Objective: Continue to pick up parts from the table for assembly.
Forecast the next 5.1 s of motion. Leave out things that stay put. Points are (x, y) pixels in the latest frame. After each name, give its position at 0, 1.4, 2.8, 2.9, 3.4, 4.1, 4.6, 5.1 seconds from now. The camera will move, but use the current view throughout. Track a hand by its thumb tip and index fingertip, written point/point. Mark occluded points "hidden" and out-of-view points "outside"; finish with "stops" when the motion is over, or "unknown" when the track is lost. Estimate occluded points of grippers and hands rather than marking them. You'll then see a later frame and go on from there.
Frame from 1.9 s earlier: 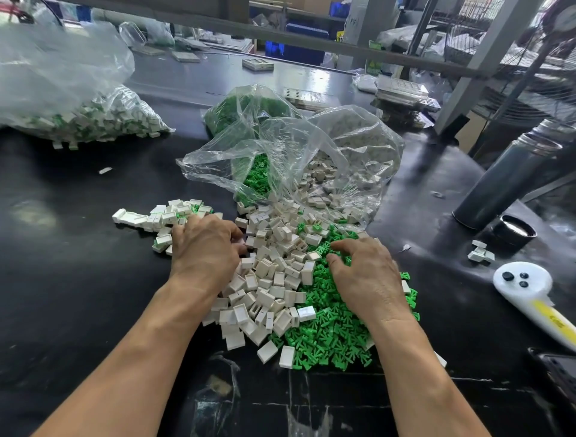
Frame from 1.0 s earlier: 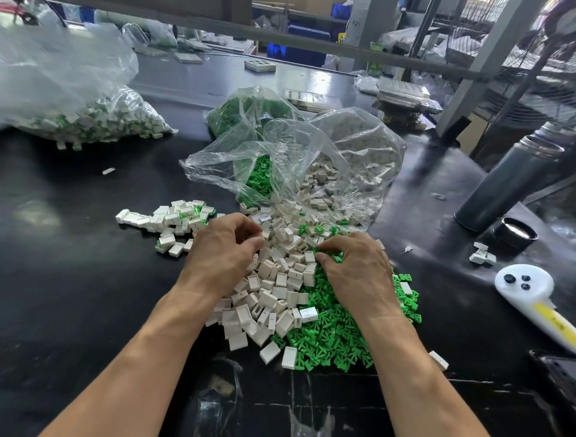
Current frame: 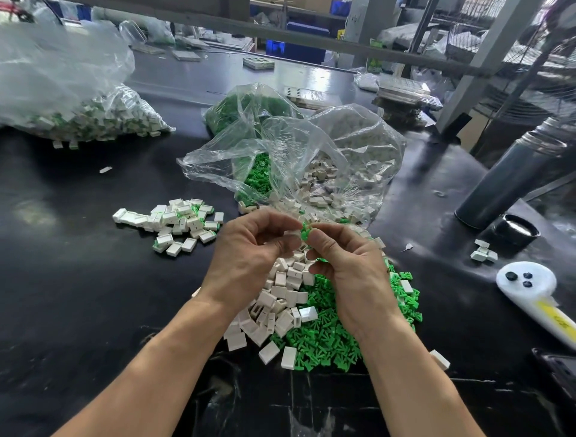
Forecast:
small white plastic housing: (292, 233) (299, 239) (305, 233) (302, 231) (313, 236) (321, 239) (322, 237) (307, 225)
small green plastic insert: (305, 232) (309, 236) (316, 231) (312, 230) (322, 236) hidden hidden (315, 225)
left hand: (296, 242)/(299, 228) (301, 248)/(304, 233) (306, 241)/(311, 225) (304, 241)/(307, 225) (325, 243)/(317, 234) (327, 245)/(326, 240) (327, 242)/(326, 240) (311, 233)/(306, 226)
right hand: (308, 234)/(307, 231) (312, 235)/(309, 239) (318, 232)/(314, 238) (317, 232)/(313, 237) (328, 206)/(298, 253) (333, 218)/(291, 236) (331, 218)/(292, 234) (330, 215)/(316, 224)

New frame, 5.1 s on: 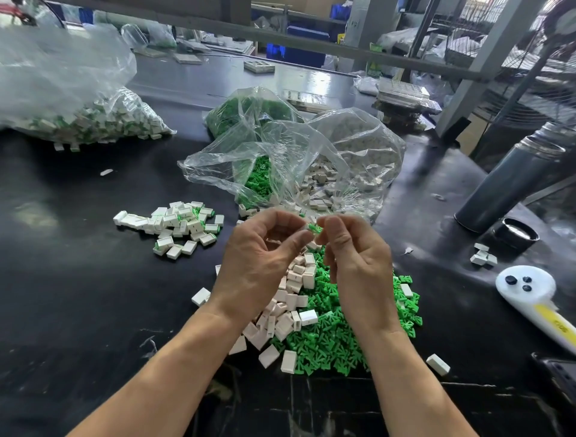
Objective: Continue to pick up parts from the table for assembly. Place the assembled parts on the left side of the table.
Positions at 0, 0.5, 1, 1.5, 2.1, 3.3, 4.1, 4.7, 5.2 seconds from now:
small white plastic housing: (307, 228) (305, 238) (215, 230) hidden hidden hidden hidden hidden hidden
small green plastic insert: (315, 229) (313, 232) (222, 228) hidden hidden hidden hidden hidden hidden
small white plastic housing: hidden hidden hidden hidden hidden (271, 223) (302, 230) (303, 237) (303, 241)
left hand: (312, 236)/(307, 229) (315, 243)/(311, 231) (223, 224)/(217, 220) (205, 231)/(205, 222) (276, 236)/(261, 236) (271, 223)/(272, 213) (303, 236)/(310, 222) (304, 245)/(310, 235) (304, 247)/(307, 239)
right hand: (330, 219)/(316, 228) (315, 230)/(309, 238) (313, 236)/(313, 246) (312, 240)/(313, 250) (315, 237)/(315, 248) (321, 254)/(323, 255) (325, 231)/(325, 225) (321, 232)/(319, 232) (315, 235)/(315, 237)

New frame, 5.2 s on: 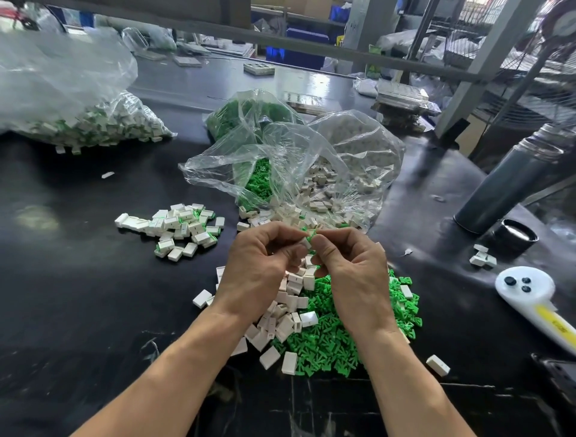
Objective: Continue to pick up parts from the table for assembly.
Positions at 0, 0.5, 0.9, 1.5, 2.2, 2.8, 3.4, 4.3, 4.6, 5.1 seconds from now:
small white plastic housing: (303, 243) (298, 241) (297, 243) (296, 248) (295, 252) (300, 244) (297, 240) (301, 248) (301, 248) (302, 243)
small green plastic insert: (311, 238) (305, 240) (302, 243) (300, 247) (303, 245) (306, 243) (307, 237) (306, 248) (306, 247) (308, 242)
left hand: (304, 248)/(307, 241) (295, 245)/(305, 233) (293, 248)/(297, 240) (289, 253)/(296, 246) (285, 256)/(299, 250) (301, 250)/(300, 240) (300, 249)/(298, 233) (294, 250)/(300, 242) (293, 250)/(299, 242) (297, 244)/(301, 237)
right hand: (315, 237)/(316, 239) (307, 247)/(310, 245) (305, 251)/(306, 250) (302, 253)/(304, 254) (302, 259)/(303, 258) (310, 248)/(308, 246) (316, 237)/(308, 240) (311, 249)/(303, 250) (309, 248)/(302, 250) (312, 242)/(305, 243)

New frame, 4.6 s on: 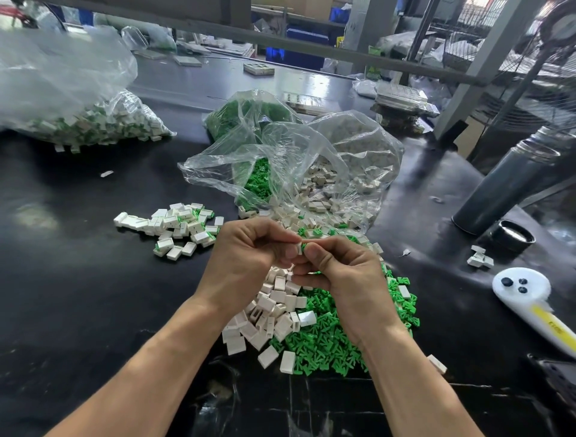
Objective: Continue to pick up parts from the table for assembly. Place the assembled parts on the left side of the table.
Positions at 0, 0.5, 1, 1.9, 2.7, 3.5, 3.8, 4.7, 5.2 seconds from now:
small white plastic housing: (300, 249) (301, 243) (303, 241) (327, 249) (329, 253) (327, 248) (328, 247) (305, 243) (249, 228)
small green plastic insert: (304, 248) (306, 242) (311, 242) (338, 249) (339, 252) hidden hidden (314, 243) hidden
left hand: (291, 250)/(297, 242) (296, 245)/(299, 237) (299, 247)/(307, 231) (333, 260)/(333, 243) (332, 263)/(334, 245) (332, 258)/(331, 242) (332, 257)/(333, 242) (312, 247)/(310, 237) (260, 230)/(257, 217)
right hand: (307, 249)/(301, 250) (310, 243)/(303, 244) (334, 223)/(309, 238) (338, 223)/(305, 250) (336, 229)/(306, 233) (337, 227)/(301, 227) (339, 227)/(306, 246) (312, 241)/(313, 245) (326, 234)/(321, 249)

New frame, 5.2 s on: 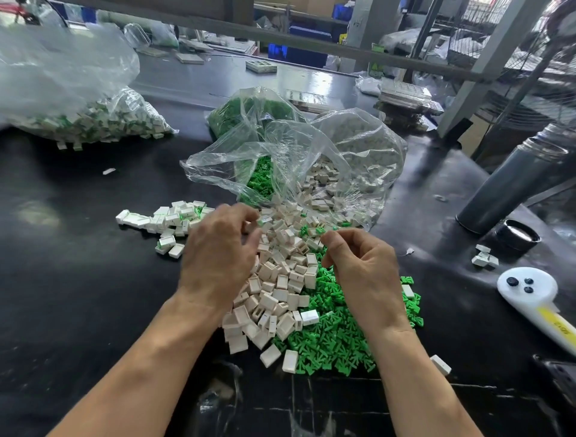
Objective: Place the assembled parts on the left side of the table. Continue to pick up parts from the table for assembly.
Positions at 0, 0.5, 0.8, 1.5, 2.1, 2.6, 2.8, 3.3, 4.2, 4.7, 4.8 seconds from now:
small white plastic housing: hidden hidden hidden hidden hidden (279, 226) (285, 228) (293, 230) (296, 232) stops
small green plastic insert: hidden hidden hidden hidden hidden (322, 232) (320, 231) (316, 227) (308, 231) stops
left hand: (263, 228)/(259, 214) (198, 228)/(199, 222) (237, 228)/(238, 224) (243, 232)/(256, 216) (256, 243)/(252, 243) (277, 228)/(282, 220) (287, 234)/(295, 214) (296, 235)/(298, 220) (301, 238)/(301, 226) stops
right hand: (329, 232)/(324, 247) (341, 234)/(338, 242) (343, 242)/(340, 240) (328, 251)/(331, 237) (329, 244)/(334, 242) (327, 238)/(327, 226) (323, 238)/(325, 226) (317, 235)/(319, 221) (309, 240)/(310, 225) (311, 241)/(312, 233) (311, 242)/(310, 237)

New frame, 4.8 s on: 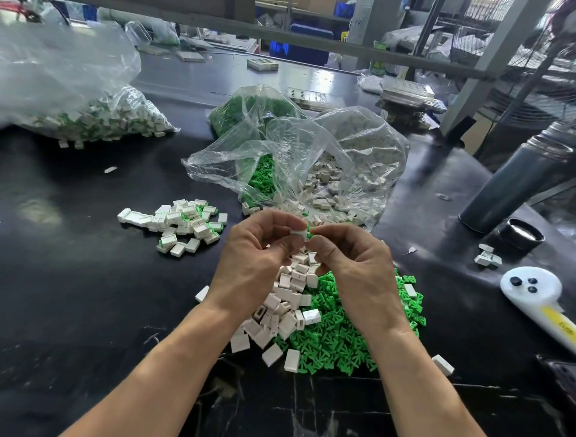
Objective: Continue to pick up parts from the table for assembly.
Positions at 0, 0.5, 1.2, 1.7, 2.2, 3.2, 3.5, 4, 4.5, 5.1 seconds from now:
small white plastic housing: (299, 234) (297, 237) (298, 241) (301, 229) (324, 242) (328, 245) (314, 229) (301, 236) hidden hidden
small green plastic insert: (310, 233) (308, 239) (311, 235) (313, 232) (335, 242) (325, 232) (322, 229) (310, 231) hidden hidden
left hand: (302, 239)/(304, 227) (295, 246)/(303, 238) (294, 246)/(306, 240) (307, 235)/(305, 228) (332, 251)/(330, 243) (333, 252)/(333, 246) (321, 237)/(317, 231) (313, 243)/(309, 229) (226, 215)/(220, 212) (200, 218)/(197, 207)
right hand: (313, 241)/(312, 235) (313, 246)/(310, 239) (315, 247)/(309, 240) (336, 215)/(307, 230) (335, 220)/(303, 247) (339, 221)/(301, 225) (341, 212)/(311, 246) (313, 231)/(309, 237) (333, 228)/(327, 245) (340, 236)/(337, 246)

